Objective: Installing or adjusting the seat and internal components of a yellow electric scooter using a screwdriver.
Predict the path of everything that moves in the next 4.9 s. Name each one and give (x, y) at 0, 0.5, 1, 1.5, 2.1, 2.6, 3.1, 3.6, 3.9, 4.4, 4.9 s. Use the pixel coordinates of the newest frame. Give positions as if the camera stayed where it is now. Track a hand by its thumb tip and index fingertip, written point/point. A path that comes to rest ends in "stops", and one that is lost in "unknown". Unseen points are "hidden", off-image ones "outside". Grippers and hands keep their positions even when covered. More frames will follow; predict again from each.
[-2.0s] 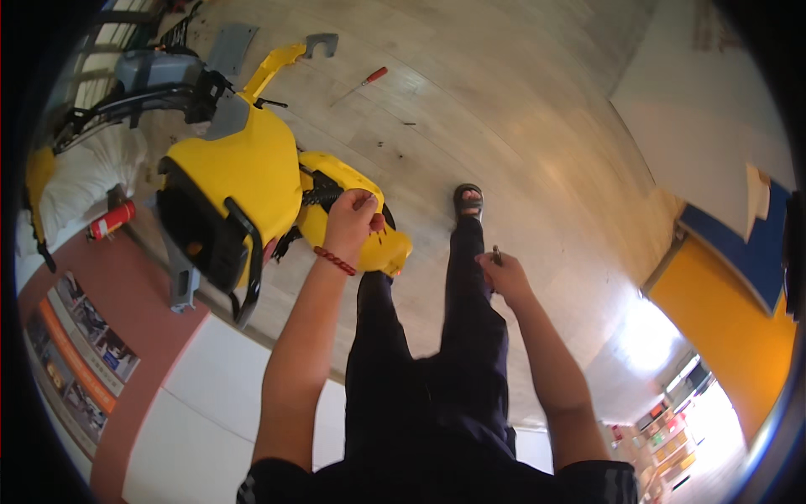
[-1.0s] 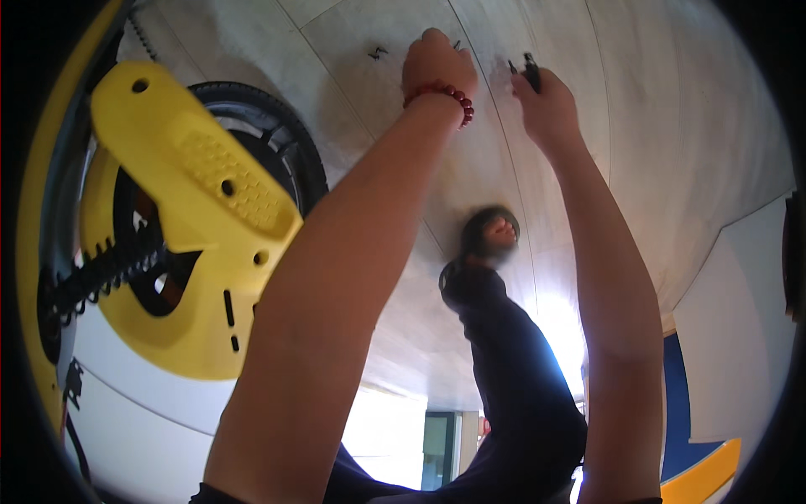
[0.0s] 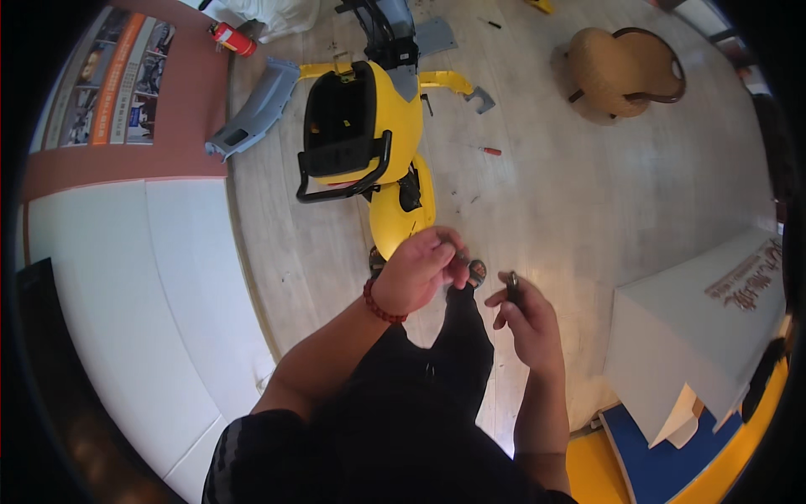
black screwdriver handle: (514, 289) (380, 397) (343, 400) (236, 321) (173, 255) (116, 194) (96, 169) (90, 184) (91, 193) stops
long metal screwdriver bit: (460, 256) (177, 492) (215, 472) hidden hidden (81, 204) (74, 178) (68, 194) (70, 200) stops
left hand: (447, 249)/(457, 246) (300, 383)/(322, 377) (305, 381)/(316, 379) (214, 303)/(225, 307) (163, 241)/(168, 242) (110, 196)/(113, 192) (92, 171)/(94, 167) (87, 190)/(88, 185) (89, 196)/(90, 192) stops
right hand: (505, 304)/(500, 276) (379, 415)/(375, 386) (360, 409)/(344, 384) (248, 332)/(243, 321) (176, 256)/(176, 256) (117, 194)/(120, 200) (96, 168)/(97, 173) (89, 183)/(91, 188) (91, 190)/(93, 196) stops

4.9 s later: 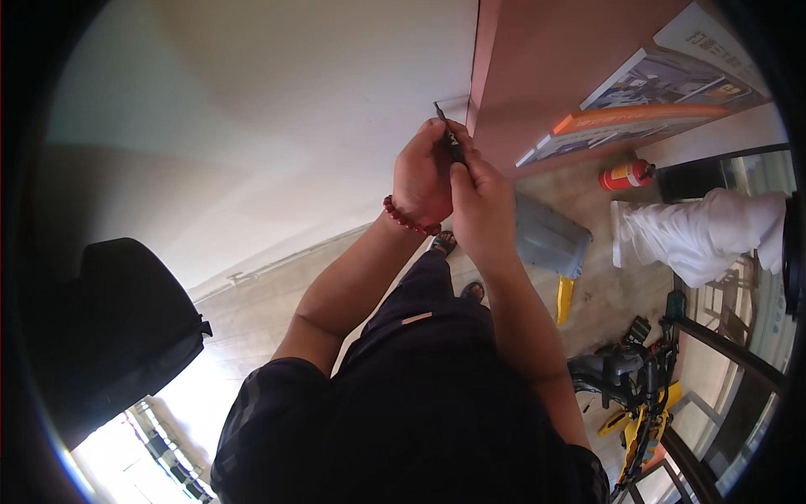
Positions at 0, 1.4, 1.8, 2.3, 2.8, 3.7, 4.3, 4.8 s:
black screwdriver handle: (453, 147) (477, 421) (492, 443) (499, 443) (507, 440) (508, 441) (514, 442) (512, 448)
long metal screwdriver bit: (441, 115) (494, 409) (508, 435) (510, 438) (516, 435) hidden hidden hidden
left hand: (437, 124)/(453, 130) (496, 410)/(490, 412) (507, 438)/(502, 440) (507, 436)/(504, 439) (514, 434)/(510, 437) (515, 436)/(512, 439) (515, 435)/(512, 440) (518, 444)/(515, 446)
right hand: (461, 165)/(455, 155) (471, 428)/(471, 418) (485, 446)/(483, 441) (500, 444)/(500, 445) (507, 441)/(506, 441) (509, 442)/(506, 442) (517, 444)/(513, 445) (514, 447)/(514, 444)

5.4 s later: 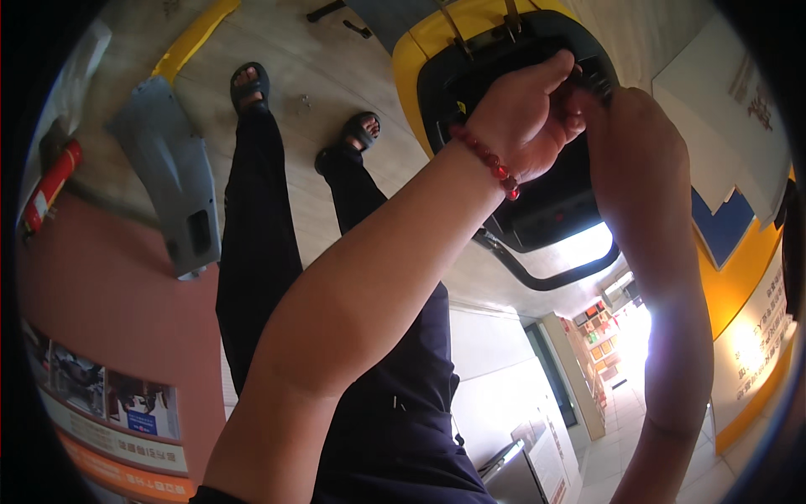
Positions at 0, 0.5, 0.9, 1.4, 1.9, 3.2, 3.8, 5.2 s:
black screwdriver handle: (597, 86) (616, 112) (595, 125) (596, 102) (596, 106) (619, 113) (611, 115) (606, 101)
left hand: (562, 57)/(581, 65) (578, 62)/(585, 71) (586, 59)/(589, 76) (587, 56)/(589, 77) (571, 50)/(579, 67) (575, 54)/(587, 67) (572, 50)/(586, 62) (582, 50)/(586, 62)
right hand: (595, 110)/(604, 105) (624, 121)/(635, 94) (617, 112)/(593, 147) (616, 103)/(588, 123) (603, 121)/(603, 127) (610, 110)/(620, 77) (612, 111)/(610, 84) (615, 113)/(621, 97)

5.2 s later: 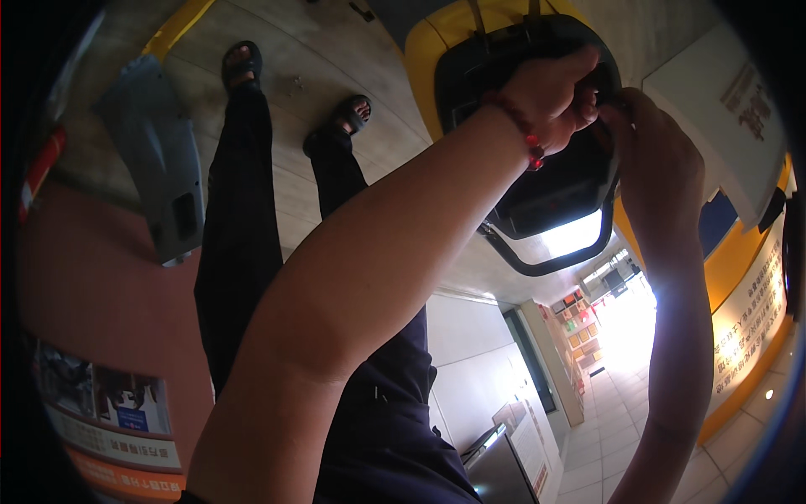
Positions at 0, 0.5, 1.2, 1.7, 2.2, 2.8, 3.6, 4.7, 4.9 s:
black screwdriver handle: (606, 103) (609, 115) (602, 91) (600, 99) (598, 103) (597, 94) (600, 92) (627, 151) (589, 167)
left hand: (587, 55)/(590, 65) (585, 53)/(593, 68) (591, 60)/(590, 74) (587, 59)/(585, 75) (592, 60)/(590, 76) (589, 60)/(587, 75) (583, 52)/(582, 68) (610, 85)/(613, 105) (595, 127)/(597, 153)
right hand: (615, 115)/(622, 101) (607, 107)/(612, 123) (617, 102)/(603, 101) (604, 106)/(609, 89) (613, 109)/(608, 127) (610, 99)/(604, 91) (607, 97)/(602, 110) (595, 114)/(607, 94) (600, 114)/(611, 104)

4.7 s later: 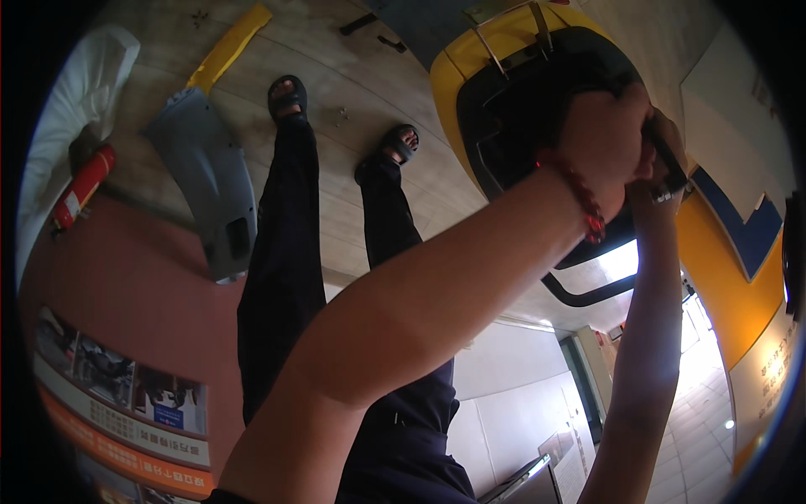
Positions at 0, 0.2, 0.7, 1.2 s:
black screwdriver handle: (667, 170) (629, 192) (587, 194) (549, 189)
long metal screwdriver bit: hidden hidden (544, 122) (515, 122)
left hand: (643, 98)/(649, 119) (632, 146)/(637, 175) (568, 137)/(579, 156) (518, 128)/(548, 145)
right hand: (636, 130)/(646, 107) (641, 131)/(652, 118) (604, 222)/(603, 194) (547, 193)/(556, 184)

